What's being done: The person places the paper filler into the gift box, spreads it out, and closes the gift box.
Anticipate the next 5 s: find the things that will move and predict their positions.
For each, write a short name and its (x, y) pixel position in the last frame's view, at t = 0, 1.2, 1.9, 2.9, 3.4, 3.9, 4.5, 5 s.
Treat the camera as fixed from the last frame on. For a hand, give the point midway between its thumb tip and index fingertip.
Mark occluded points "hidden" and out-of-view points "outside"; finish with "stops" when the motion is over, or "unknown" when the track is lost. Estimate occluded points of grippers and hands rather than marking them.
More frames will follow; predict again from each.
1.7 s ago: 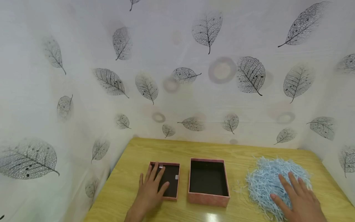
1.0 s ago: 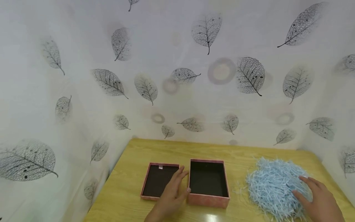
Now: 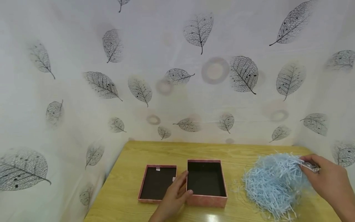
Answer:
clump of light blue shredded paper: (283, 170) (245, 147) (208, 165) (202, 179) (203, 180) (201, 182) (204, 179) (204, 179)
right hand: (303, 164) (256, 139) (216, 155) (196, 177) (199, 164) (194, 181) (209, 163) (220, 162)

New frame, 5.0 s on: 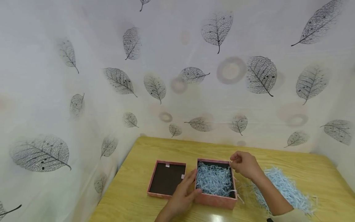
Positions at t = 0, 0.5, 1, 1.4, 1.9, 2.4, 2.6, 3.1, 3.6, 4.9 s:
clump of light blue shredded paper: hidden hidden hidden hidden (277, 182) (280, 173) (283, 166) (276, 148) (240, 136) (210, 179)
right hand: (231, 163) (213, 169) (204, 178) (238, 161) (272, 175) (283, 160) (287, 153) (281, 136) (245, 124) (208, 176)

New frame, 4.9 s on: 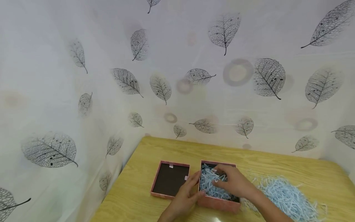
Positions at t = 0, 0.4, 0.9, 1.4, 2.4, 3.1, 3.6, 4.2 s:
clump of light blue shredded paper: hidden hidden hidden hidden hidden (285, 199) (287, 193) (285, 171)
right hand: (211, 179) (220, 173) (205, 193) (208, 179) (235, 166) (289, 188) (294, 179) (300, 156)

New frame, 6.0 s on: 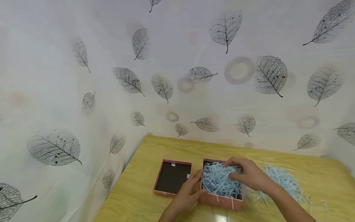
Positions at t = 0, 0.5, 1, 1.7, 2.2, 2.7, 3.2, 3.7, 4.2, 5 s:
right hand: (225, 170) (221, 173) (215, 190) (206, 188) (209, 177) (207, 174) (218, 179) (210, 184) (252, 159) (284, 177)

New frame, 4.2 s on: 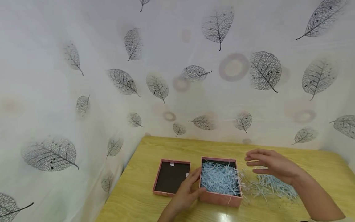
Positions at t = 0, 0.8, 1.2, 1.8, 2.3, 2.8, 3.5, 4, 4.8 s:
clump of light blue shredded paper: (277, 184) (277, 179) (281, 170) (258, 146) (226, 147) (218, 176) (218, 176) (218, 179) (219, 179)
right hand: (249, 156) (282, 172) (285, 157) (262, 137) (231, 139) (220, 168) (218, 166) (210, 174) (210, 165)

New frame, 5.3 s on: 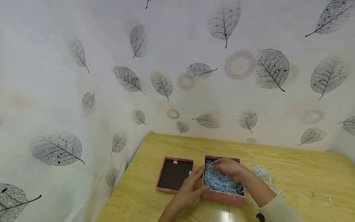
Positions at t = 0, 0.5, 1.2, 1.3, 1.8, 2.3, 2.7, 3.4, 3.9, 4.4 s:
small tuft of light blue shredded paper: (264, 178) (264, 178) (264, 178) (264, 178) (262, 182) (257, 181) (254, 183) (244, 182) (228, 181) (222, 180)
right hand: (212, 168) (223, 172) (215, 182) (221, 176) (260, 173) (249, 178) (249, 185) (234, 171) (216, 168) (226, 174)

